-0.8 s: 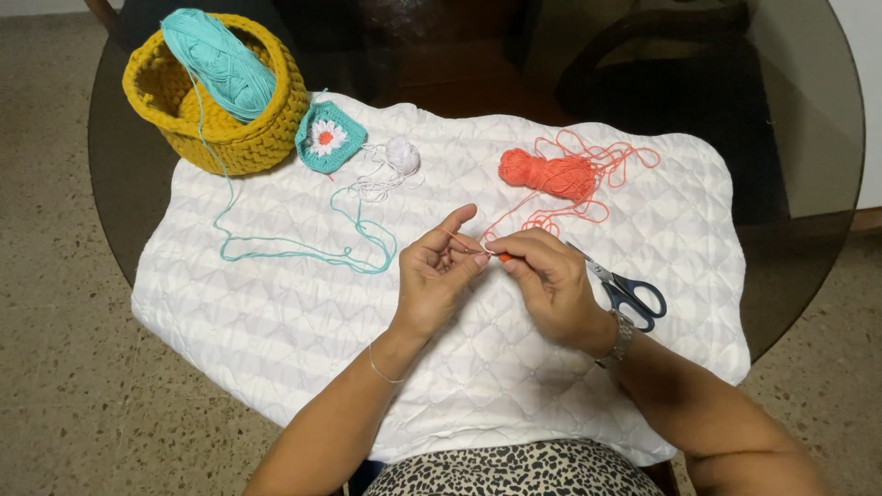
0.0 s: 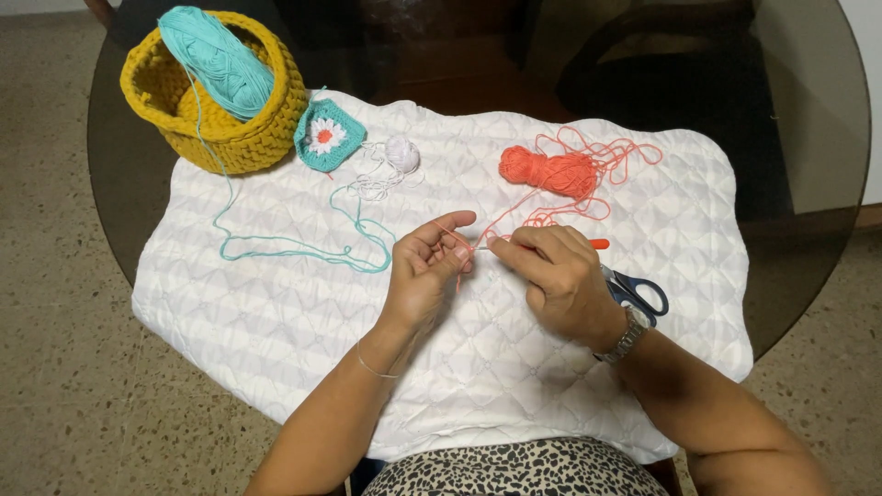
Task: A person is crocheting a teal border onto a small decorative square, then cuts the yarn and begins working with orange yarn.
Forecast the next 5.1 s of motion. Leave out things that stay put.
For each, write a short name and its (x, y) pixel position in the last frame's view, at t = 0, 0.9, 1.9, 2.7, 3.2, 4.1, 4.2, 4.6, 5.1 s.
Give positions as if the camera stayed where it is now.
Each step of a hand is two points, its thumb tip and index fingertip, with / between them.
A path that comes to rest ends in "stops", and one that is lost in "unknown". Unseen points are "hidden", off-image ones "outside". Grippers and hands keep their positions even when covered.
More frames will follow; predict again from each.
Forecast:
orange-handled crochet hook: (544, 245) (510, 274) (540, 241) (517, 253) (532, 249) (542, 246) (532, 251) (545, 245) (532, 255)
left hand: (471, 248)/(469, 215) (484, 255)/(464, 198) (471, 260)/(485, 218) (484, 261)/(487, 209) (476, 256)/(474, 212) (469, 247)/(459, 196) (475, 252)/(470, 202) (472, 253)/(462, 193) (475, 258)/(483, 211)
right hand: (538, 252)/(488, 248) (497, 267)/(490, 248) (526, 243)/(493, 246) (509, 253)/(499, 240) (515, 247)/(492, 243) (533, 249)/(482, 248) (518, 254)/(486, 245) (537, 245)/(488, 247) (516, 257)/(485, 249)

